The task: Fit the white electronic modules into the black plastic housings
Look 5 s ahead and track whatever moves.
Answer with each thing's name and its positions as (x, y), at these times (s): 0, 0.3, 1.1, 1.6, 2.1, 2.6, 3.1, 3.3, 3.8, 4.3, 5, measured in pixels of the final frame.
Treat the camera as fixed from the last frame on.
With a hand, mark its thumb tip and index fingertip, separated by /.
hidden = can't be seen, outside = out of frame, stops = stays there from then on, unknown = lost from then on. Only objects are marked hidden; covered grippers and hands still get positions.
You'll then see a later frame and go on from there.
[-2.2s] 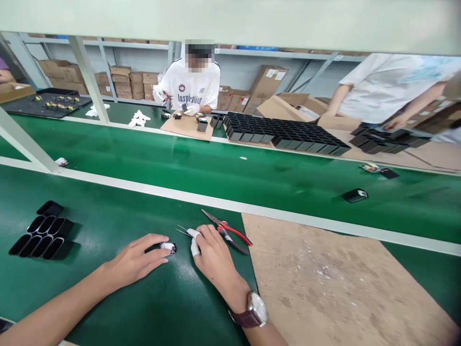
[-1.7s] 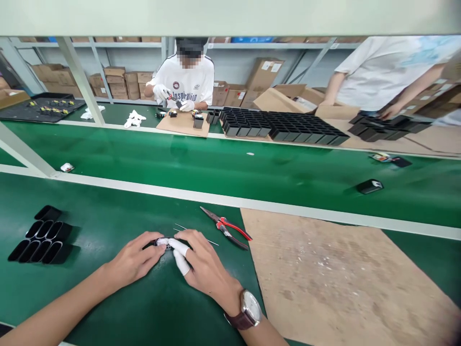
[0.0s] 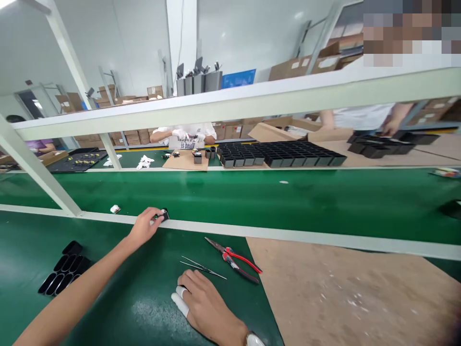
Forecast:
black housing with white module inside: (163, 215) (157, 205) (228, 213) stops
black plastic housing: (72, 249) (72, 249) (72, 249) (75, 249) (113, 259) (158, 271) (163, 276) stops
white electronic module: (115, 209) (115, 209) (115, 209) (144, 271) (161, 269) (154, 251) (146, 250) (146, 253) (145, 252) (153, 253) (155, 253)
left hand: (164, 216)/(163, 215) (154, 205)/(151, 199) (152, 272)/(151, 248) (81, 240)/(81, 239) (162, 265)/(167, 264) (162, 300)/(162, 249) (162, 285)/(168, 253) (162, 285)/(167, 253) (163, 285)/(169, 255) stops
right hand: (181, 292)/(183, 302) (190, 283)/(182, 281) (194, 276)/(183, 266) (174, 285)/(162, 269) (187, 286)/(174, 266) (187, 281)/(178, 266) (183, 287)/(175, 268) stops

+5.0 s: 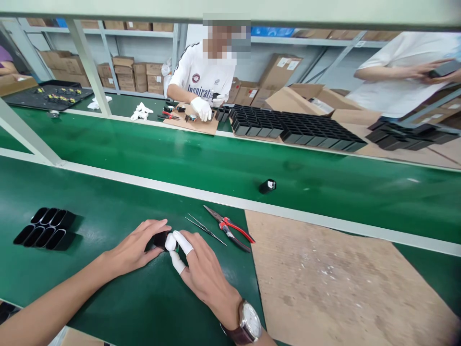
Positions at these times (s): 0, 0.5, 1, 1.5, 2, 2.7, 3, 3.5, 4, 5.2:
black plastic housing: (161, 239) (161, 241) (156, 240) (155, 249) (155, 250) (155, 245) (155, 245) (156, 246) (156, 247) (163, 245)
metal tweezers: (207, 230) (207, 230) (207, 230) (207, 230) (207, 230) (195, 234) (187, 245) (186, 245) (187, 247) (189, 240)
left hand: (160, 246)/(168, 220) (163, 249)/(169, 223) (161, 249)/(169, 226) (160, 254)/(171, 222) (161, 255)/(170, 224) (164, 251)/(170, 223) (164, 252)/(168, 221) (166, 254)/(171, 225) (166, 253)/(170, 223) (164, 252)/(169, 242)
right hand: (179, 250)/(173, 234) (181, 251)/(174, 244) (175, 253)/(170, 254) (169, 253)/(163, 236) (170, 254)/(162, 240) (196, 236)/(186, 227) (190, 249)/(180, 247) (189, 252)/(185, 263) (187, 253)/(185, 265) (194, 243)/(184, 241)

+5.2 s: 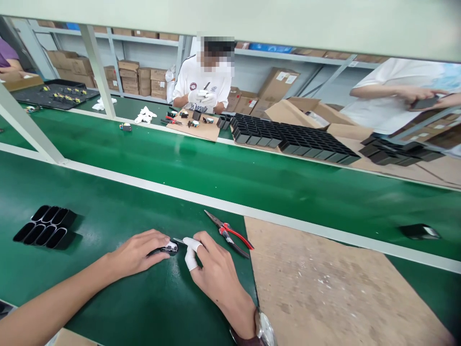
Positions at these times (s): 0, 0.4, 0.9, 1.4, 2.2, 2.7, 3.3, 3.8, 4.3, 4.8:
black plastic housing: (166, 248) (166, 244) (168, 244) (169, 244) (168, 247) (171, 248) (180, 234) (184, 185) (177, 173) (177, 173)
white electronic module: (171, 247) (169, 242) (171, 241) (171, 241) (174, 245) (174, 246) (180, 206) (185, 181) (177, 170) (177, 170)
metal tweezers: (190, 244) (184, 251) (183, 252) (184, 252) (196, 241) (202, 235) (210, 239) stops
left hand: (165, 255)/(170, 245) (163, 249)/(167, 233) (163, 248)/(171, 236) (164, 250)/(170, 235) (165, 254)/(172, 245) (161, 254)/(170, 251) (156, 219)/(154, 223) (168, 184)/(162, 182) (155, 195)/(156, 180) (67, 239)/(57, 211)
right hand: (195, 247)/(185, 244) (189, 256)/(182, 263) (193, 260)/(185, 273) (193, 260)/(185, 270) (197, 242)/(190, 244) (195, 236)/(190, 228) (183, 247)/(175, 242) (180, 252)/(173, 249) (181, 249)/(178, 255) (181, 249)/(170, 240)

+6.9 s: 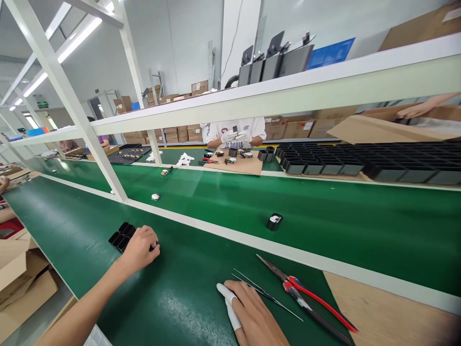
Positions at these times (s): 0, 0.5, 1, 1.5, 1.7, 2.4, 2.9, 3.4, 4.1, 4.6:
black plastic housing: (153, 245) (176, 260) (205, 280) (205, 280) (205, 280) (199, 277) (200, 273) (200, 276) (205, 279) (206, 281)
white electronic module: (156, 197) (156, 197) (172, 200) (230, 259) (226, 271) (226, 271) (224, 277) (223, 281) (217, 280) (217, 282)
left hand: (156, 242)/(153, 249) (219, 281)/(209, 276) (180, 200)/(175, 193) (224, 262)/(224, 245) (214, 275)/(218, 251) (207, 305)/(211, 262) (205, 290)/(211, 256) (211, 300)/(210, 259) (209, 292)/(219, 269) (211, 295)/(223, 272)

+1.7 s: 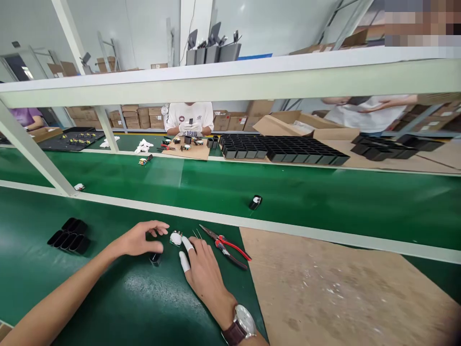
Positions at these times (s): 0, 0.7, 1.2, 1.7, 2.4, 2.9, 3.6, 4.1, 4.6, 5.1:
black plastic housing: (155, 258) (152, 254) (152, 250) (152, 253) (156, 254) (156, 256) (158, 258) (157, 261) (163, 264) (165, 265)
white electronic module: (176, 238) (176, 238) (170, 248) (166, 251) (161, 252) (162, 253) (163, 255) (161, 257) (162, 261) (164, 262)
white electronic module: (79, 186) (79, 186) (79, 186) (79, 186) (79, 186) (79, 186) (79, 186) (79, 186) (79, 186) (160, 209)
left hand: (165, 249)/(170, 228) (160, 275)/(164, 238) (158, 263)/(164, 233) (163, 270)/(163, 237) (161, 264)/(169, 242) (162, 265)/(171, 245) (162, 267)/(171, 249) (165, 273)/(174, 254) (159, 225)/(164, 212) (163, 212)/(164, 202)
right hand: (185, 251)/(182, 240) (179, 260)/(174, 243) (179, 256)/(175, 242) (177, 260)/(173, 244) (175, 265)/(167, 250) (175, 264)/(166, 251) (174, 266)/(167, 255) (171, 272)/(167, 260) (169, 273)/(164, 262) (177, 272)/(167, 270)

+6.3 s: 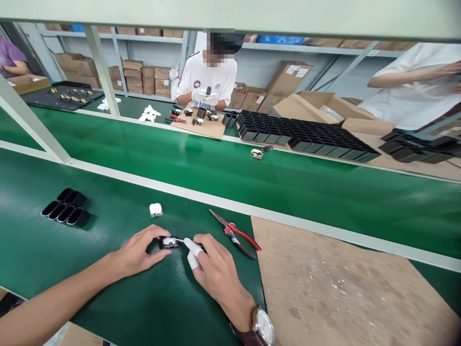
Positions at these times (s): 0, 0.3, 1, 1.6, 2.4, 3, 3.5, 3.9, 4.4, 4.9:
black plastic housing: (164, 244) (165, 245) (170, 249) (172, 242) (195, 252) (164, 164) (171, 171) stops
white electronic module: (170, 242) (171, 243) (174, 247) (175, 241) hidden hidden (171, 168) stops
white electronic module: (156, 210) (156, 210) (156, 210) (156, 210) (156, 210) (156, 210) (156, 210) (154, 209) (165, 239) (168, 242)
black plastic housing: (79, 217) (79, 217) (79, 217) (79, 217) (79, 217) (79, 217) (83, 216) (87, 216) (134, 241) (154, 234)
metal tweezers: (192, 243) (192, 246) (205, 234) (209, 233) stops
left hand: (168, 250)/(169, 234) (168, 254)/(171, 237) (168, 254)/(173, 243) (168, 250)/(173, 252) (172, 233)/(169, 238) (161, 165)/(159, 163) (105, 208)/(102, 202) (95, 227)/(95, 228) (140, 245)/(143, 237) (158, 251)/(162, 218)
right hand: (199, 250)/(187, 249) (196, 252)/(187, 257) (207, 236)/(198, 231) (194, 246)/(183, 230) (174, 252)/(181, 228) (183, 244)/(181, 233) (184, 244)/(178, 232) (165, 229)/(152, 216) (168, 243)/(164, 228) (177, 248)/(168, 235)

